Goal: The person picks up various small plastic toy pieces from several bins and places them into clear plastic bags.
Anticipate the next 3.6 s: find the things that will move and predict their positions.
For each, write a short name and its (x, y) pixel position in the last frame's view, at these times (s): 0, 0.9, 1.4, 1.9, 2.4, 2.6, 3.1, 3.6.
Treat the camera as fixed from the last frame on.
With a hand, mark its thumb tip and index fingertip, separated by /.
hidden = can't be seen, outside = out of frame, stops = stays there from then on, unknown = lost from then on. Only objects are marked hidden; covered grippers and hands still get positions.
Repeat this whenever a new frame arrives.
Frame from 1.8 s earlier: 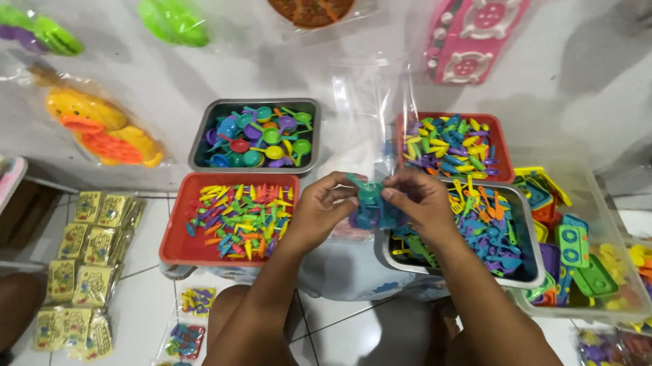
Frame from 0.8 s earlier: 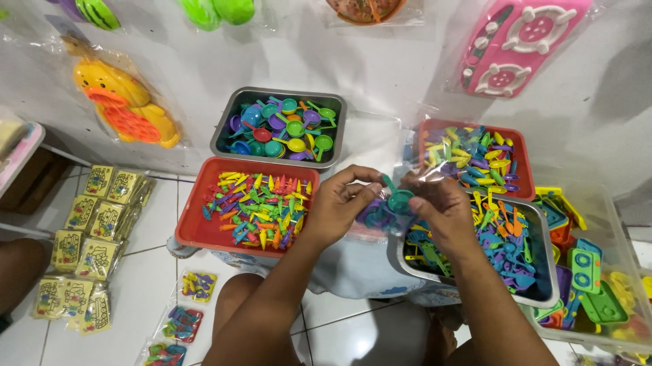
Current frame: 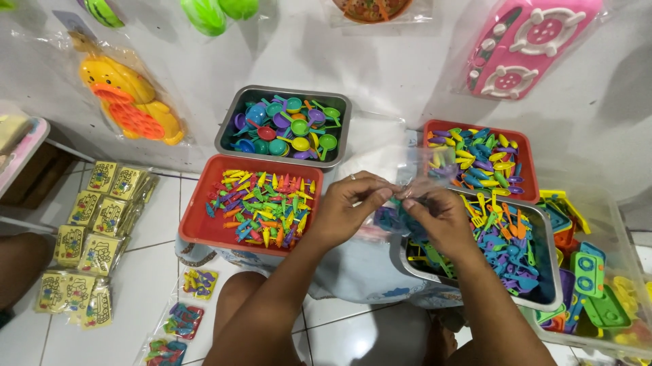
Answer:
clear plastic bag with toy pieces: (402, 195) (393, 193) (392, 198) (397, 198) (392, 201) (389, 199) (386, 202) (380, 208)
left hand: (388, 192)/(395, 188) (381, 197)/(384, 181) (383, 213)/(388, 185) (384, 200)/(388, 187) (381, 185)/(386, 174) (381, 184)/(387, 176) (387, 196)/(390, 184) (383, 198)/(384, 164)
right hand: (403, 201)/(401, 200) (410, 194)/(412, 184) (403, 202)/(409, 185) (409, 191)/(411, 182) (410, 195)/(411, 189) (405, 198)/(405, 193) (391, 201)/(398, 198) (390, 209)/(394, 186)

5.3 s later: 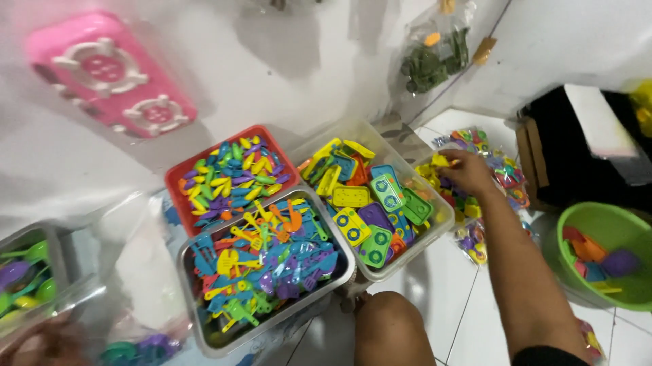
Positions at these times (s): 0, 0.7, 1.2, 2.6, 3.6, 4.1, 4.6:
clear plastic bag with toy pieces: hidden outside outside outside (55, 348) (81, 309) (69, 305)
yellow toy cup: (440, 162) (185, 250) (73, 301) outside (72, 351) (92, 316) (88, 312)
right hand: (438, 169)/(438, 151) (191, 243)/(169, 235) (80, 289)/(74, 278) (41, 344)/(9, 359) (80, 305)/(74, 296) (97, 309)/(83, 275) (90, 298)/(69, 291)

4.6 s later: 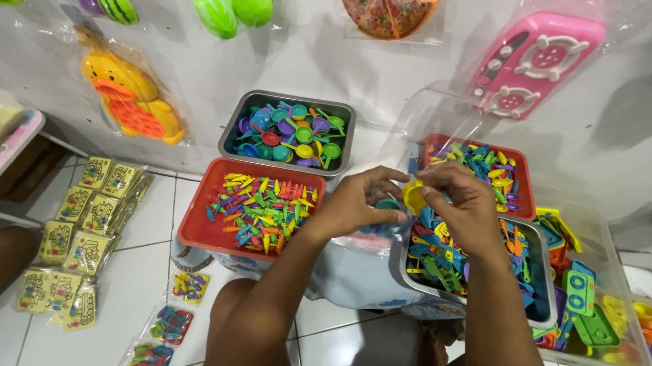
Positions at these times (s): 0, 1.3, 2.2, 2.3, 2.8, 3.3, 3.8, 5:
clear plastic bag with toy pieces: (407, 183) (404, 195) (392, 194) (390, 194) (401, 188) (402, 171) (394, 195) (393, 194)
yellow toy cup: (414, 196) (414, 204) (409, 191) (410, 193) (408, 205) (408, 195) (409, 182) (405, 194)
left hand: (403, 219)/(408, 180) (396, 220)/(401, 182) (396, 210)/(398, 179) (400, 213)/(400, 179) (394, 189)/(401, 179) (391, 189)/(399, 180) (397, 205)/(396, 179) (394, 191)/(396, 176)
right hand: (420, 189)/(419, 176) (414, 196)/(421, 169) (405, 191)/(402, 177) (408, 190)/(404, 180) (418, 186)/(413, 189) (406, 193)/(410, 180) (401, 203)/(410, 169) (405, 189)/(408, 180)

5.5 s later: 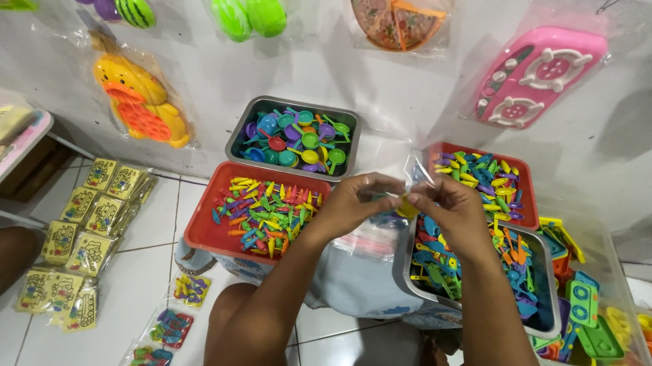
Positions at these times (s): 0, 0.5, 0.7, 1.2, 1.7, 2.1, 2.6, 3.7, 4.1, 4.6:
clear plastic bag with toy pieces: (399, 197) (388, 197) (370, 208) (323, 192) (244, 172) (294, 173) (360, 186) (404, 196) (412, 200) (408, 204)
yellow toy cup: (406, 207) (388, 210) (382, 223) (340, 191) (261, 177) (308, 174) (373, 190) (403, 211) (410, 214) (407, 218)
pair of yellow toy vegetable pieces: hidden hidden hidden hidden hidden hidden hidden (478, 190) (448, 187) (435, 190)
left hand: (401, 204)/(405, 184) (394, 191)/(400, 182) (379, 187)/(389, 179) (318, 154)/(327, 143) (220, 147)/(231, 136) (274, 141)/(287, 132) (364, 150)/(376, 145) (416, 179)/(426, 176) (431, 191)/(435, 175) (424, 187)/(427, 177)
right hand: (409, 198)/(415, 194) (416, 196)/(415, 181) (391, 217)/(390, 184) (386, 214)/(386, 179) (473, 203)/(476, 189) (449, 175)/(464, 167) (441, 183)/(446, 176) (481, 194)/(488, 165) (447, 194)/(450, 175) (433, 201)/(442, 178)

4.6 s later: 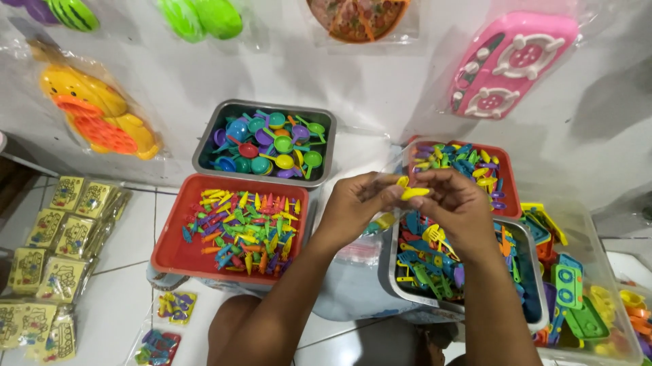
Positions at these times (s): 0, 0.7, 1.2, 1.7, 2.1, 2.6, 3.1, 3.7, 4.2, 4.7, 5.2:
clear plastic bag with toy pieces: (385, 205) (390, 203) (389, 205) (389, 209) (386, 207) (385, 204) (379, 201) (414, 215) (416, 216) (419, 214) (400, 213)
pair of yellow toy vegetable pieces: (412, 189) (410, 186) (409, 188) (409, 190) (406, 197) (403, 192) (456, 181) (462, 197) (465, 188) (435, 209) (413, 204)
left hand: (400, 187)/(403, 175) (403, 198)/(402, 179) (403, 194)/(402, 180) (400, 190)/(402, 180) (398, 187)/(399, 178) (395, 185)/(394, 174) (384, 185)/(396, 179) (414, 226)/(417, 228) (411, 233)/(421, 218) (411, 228)/(421, 216) (401, 205)/(411, 187)
right hand: (411, 201)/(418, 175) (410, 194)/(415, 178) (411, 199)/(422, 170) (410, 203)/(423, 177) (415, 203)/(423, 182) (407, 205)/(421, 170) (466, 188)/(476, 178) (463, 204)/(477, 188) (480, 190)/(496, 182) (450, 211)/(457, 197) (436, 196)/(438, 182)

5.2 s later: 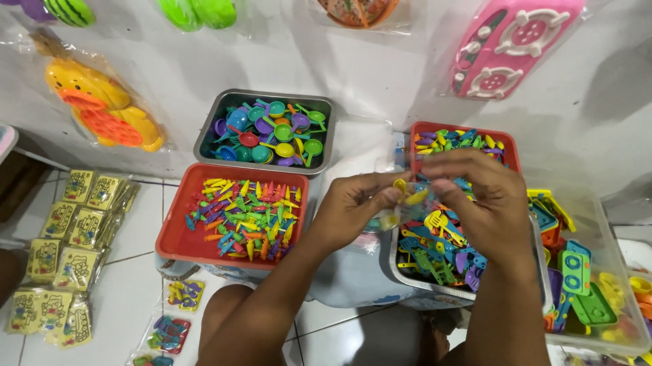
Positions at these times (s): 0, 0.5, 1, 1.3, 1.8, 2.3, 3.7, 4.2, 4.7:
clear plastic bag with toy pieces: (397, 201) (370, 190) (370, 192) (368, 189) (361, 190) (365, 196) (188, 169) (114, 193) (138, 191)
yellow toy cup: (388, 220) (369, 212) (364, 213) (364, 212) (372, 209) (380, 206) (192, 145) (117, 173) (142, 174)
pair of yellow toy vegetable pieces: (410, 192) (391, 177) (385, 174) (377, 185) (362, 209) (368, 198) (174, 164) (97, 189) (125, 185)
left hand: (398, 193)/(408, 175) (379, 176)/(382, 157) (371, 168)/(381, 153) (370, 165)/(379, 151) (361, 162)/(373, 153) (371, 210)/(375, 177) (169, 143)/(173, 135) (88, 168)/(92, 157) (118, 164)/(124, 153)
right hand: (432, 182)/(434, 168) (385, 196)/(392, 157) (386, 181)/(386, 162) (389, 179)/(383, 169) (375, 210)/(370, 195) (380, 197)/(379, 188) (342, 221)/(339, 201) (258, 234)/(257, 219) (280, 219)/(278, 207)

